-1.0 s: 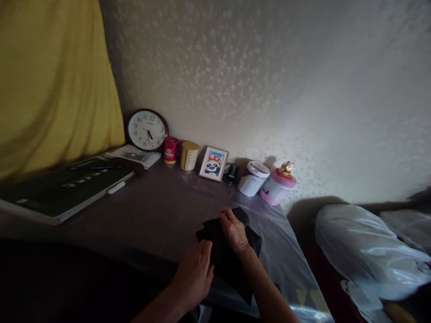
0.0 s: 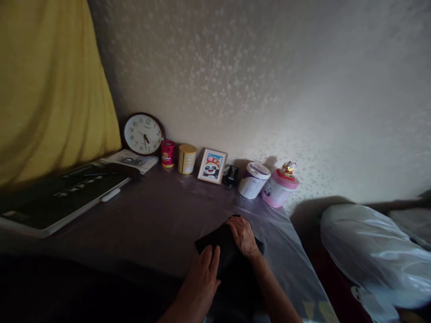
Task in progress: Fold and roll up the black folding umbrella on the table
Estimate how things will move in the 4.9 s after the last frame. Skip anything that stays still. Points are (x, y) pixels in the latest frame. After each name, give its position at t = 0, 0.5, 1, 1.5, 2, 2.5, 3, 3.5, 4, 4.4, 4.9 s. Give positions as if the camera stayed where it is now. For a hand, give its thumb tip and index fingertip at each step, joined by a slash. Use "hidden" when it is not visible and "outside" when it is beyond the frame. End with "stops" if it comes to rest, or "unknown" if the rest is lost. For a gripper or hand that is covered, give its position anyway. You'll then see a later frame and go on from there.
left hand: (209, 277)/(219, 248) (211, 277)/(219, 248) (213, 277)/(218, 248) (200, 287)/(216, 246) (201, 277)/(212, 240) (201, 281)/(213, 243) (201, 285)/(210, 245) unknown
right hand: (230, 225)/(223, 224) (235, 233)/(229, 227) (271, 262)/(262, 252) (266, 291)/(256, 274) (267, 292)/(257, 271) (263, 277)/(254, 267) (242, 235)/(231, 229) (219, 228)/(213, 224) (217, 229)/(212, 225) (234, 237)/(229, 228) (225, 242)/(218, 235)

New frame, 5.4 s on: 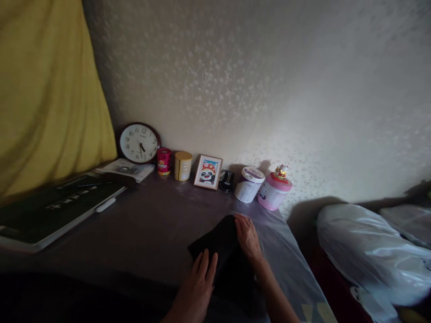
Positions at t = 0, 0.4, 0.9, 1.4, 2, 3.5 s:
left hand: (202, 281)/(217, 255) (194, 292)/(214, 253) (196, 289)/(211, 250) (195, 291)/(210, 251) (197, 290)/(209, 258) (193, 284)/(209, 248)
right hand: (237, 222)/(233, 217) (262, 255)/(258, 252) (254, 251)/(251, 249) (240, 232)/(238, 229) (220, 221)/(222, 218) (229, 224)/(224, 218)

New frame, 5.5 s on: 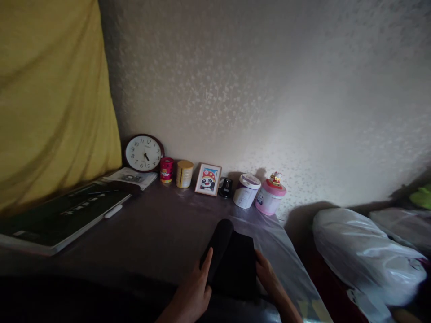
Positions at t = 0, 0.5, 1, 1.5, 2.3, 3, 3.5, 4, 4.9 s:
left hand: (202, 287)/(210, 248) (202, 289)/(209, 249) (200, 291)/(208, 252) (204, 277)/(203, 257) (195, 281)/(213, 256) (199, 282)/(212, 256) (196, 292)/(212, 255) (194, 298)/(210, 256) (208, 281)/(217, 258)
right hand: (251, 259)/(246, 253) (245, 245)/(246, 251) (221, 225)/(221, 227) (216, 227)/(213, 232) (217, 223)/(215, 229) (248, 227)/(244, 227) (245, 251)/(244, 255) (228, 229)/(226, 234) (211, 235)/(207, 234)

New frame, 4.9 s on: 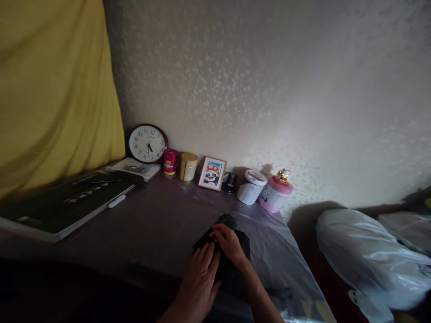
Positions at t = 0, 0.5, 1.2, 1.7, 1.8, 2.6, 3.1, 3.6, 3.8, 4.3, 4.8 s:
left hand: (212, 277)/(222, 254) (204, 275)/(216, 248) (205, 277)/(215, 249) (208, 277)/(213, 248) (208, 277)/(213, 248) (198, 283)/(210, 251) (201, 280)/(208, 252) (212, 267)/(218, 270) (213, 267)/(219, 262) (203, 269)/(218, 247) (203, 276)/(217, 247)
right hand: (215, 230)/(211, 229) (223, 223)/(216, 221) (230, 218)/(226, 217) (250, 246)/(246, 249) (247, 245)/(244, 248) (228, 222)/(227, 221) (220, 223)/(220, 220) (212, 234)/(207, 232) (211, 237)/(206, 236) (221, 220)/(215, 220) (221, 233)/(215, 226)

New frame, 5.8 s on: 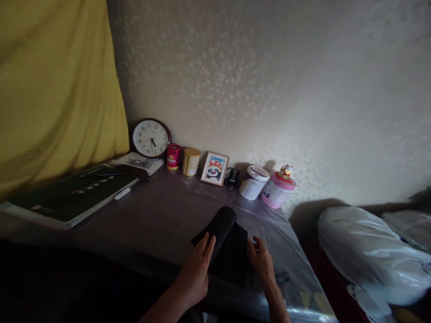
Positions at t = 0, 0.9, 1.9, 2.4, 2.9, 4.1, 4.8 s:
black folding umbrella: (223, 244) (221, 243) (217, 242) (217, 240) stops
left hand: (199, 272)/(215, 237) (198, 274)/(211, 238) (202, 267)/(210, 234) (200, 263)/(212, 239) (199, 265)/(212, 238) (203, 264)/(209, 235) (199, 265)/(209, 236)
right hand: (248, 240)/(248, 238) (231, 221)/(229, 223) (214, 220)/(212, 223) (210, 233)/(204, 230) (222, 208)/(216, 209) (242, 236)/(241, 234) (224, 221)/(227, 217)

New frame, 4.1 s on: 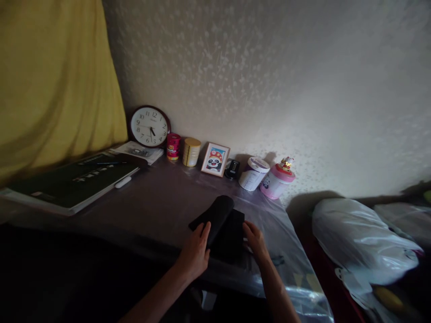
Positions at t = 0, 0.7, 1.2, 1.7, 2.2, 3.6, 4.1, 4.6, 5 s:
right hand: (242, 224)/(241, 223) (225, 210)/(228, 206) (222, 207)/(219, 203) (216, 214)/(214, 204) (215, 218)/(210, 211) (230, 221)/(226, 219) stops

